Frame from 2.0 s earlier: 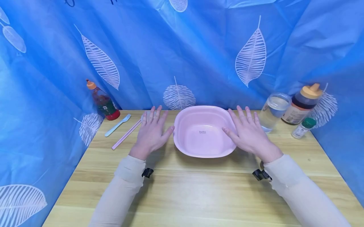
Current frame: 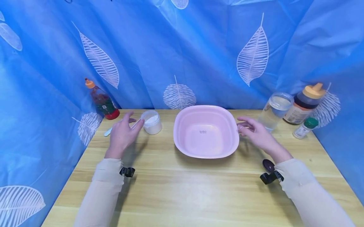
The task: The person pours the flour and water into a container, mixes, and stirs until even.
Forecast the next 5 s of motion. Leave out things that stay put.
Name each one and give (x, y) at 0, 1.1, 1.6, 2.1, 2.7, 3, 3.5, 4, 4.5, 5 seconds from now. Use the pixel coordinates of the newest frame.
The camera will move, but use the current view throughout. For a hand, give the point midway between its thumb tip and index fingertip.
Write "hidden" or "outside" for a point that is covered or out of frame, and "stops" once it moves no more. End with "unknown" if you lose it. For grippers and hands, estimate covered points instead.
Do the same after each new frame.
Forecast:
small clear jar of flour: (151, 122) (151, 122) (151, 122) (152, 122) (153, 124) (153, 124) (156, 124) (161, 123) (168, 121) (173, 119)
left hand: (136, 116) (146, 119) (148, 120) (150, 120) (150, 122) (150, 121) (154, 122) (160, 120) (169, 120) (173, 119)

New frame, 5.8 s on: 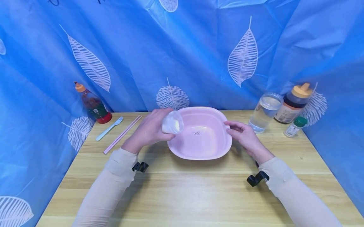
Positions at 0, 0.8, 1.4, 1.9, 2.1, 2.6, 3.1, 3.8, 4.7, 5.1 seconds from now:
small clear jar of flour: (172, 124) (176, 125) (177, 124) (179, 125) (180, 125) (182, 126) (184, 127) stops
left hand: (174, 124) (178, 125) (179, 125) (182, 125) (183, 126) (186, 126) (188, 128) stops

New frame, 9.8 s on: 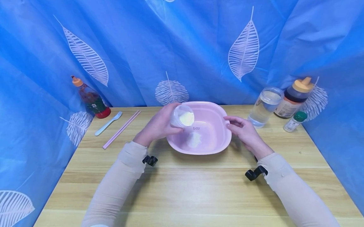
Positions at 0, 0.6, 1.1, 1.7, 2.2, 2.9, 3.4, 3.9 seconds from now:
small clear jar of flour: (182, 117) (177, 116) (175, 114) (166, 113) (154, 112) (145, 116) stops
left hand: (182, 117) (176, 112) (171, 110) (163, 109) (151, 110) (141, 113) stops

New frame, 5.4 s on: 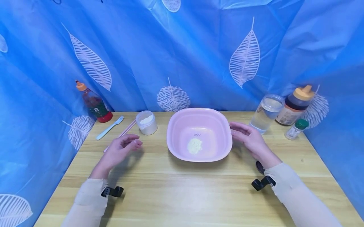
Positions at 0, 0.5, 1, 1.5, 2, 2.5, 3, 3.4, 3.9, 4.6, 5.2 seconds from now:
left hand: (137, 140) (151, 142) (159, 135) (165, 129) (169, 126) stops
right hand: (232, 127) (242, 129) (250, 129) (263, 129) (278, 125) (280, 119) (272, 113) (269, 109) (269, 109) (269, 107) (266, 110)

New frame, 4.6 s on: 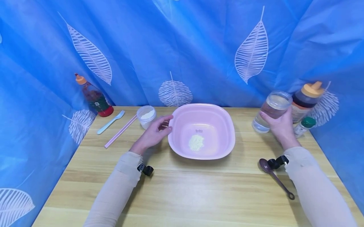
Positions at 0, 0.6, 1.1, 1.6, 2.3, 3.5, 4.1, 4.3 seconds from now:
tall clear glass of water: (272, 112) (270, 115) (268, 116) (263, 119) (254, 124) (244, 129) stops
right hand: (275, 104) (271, 107) (267, 108) (260, 111) (250, 119) (240, 125) stops

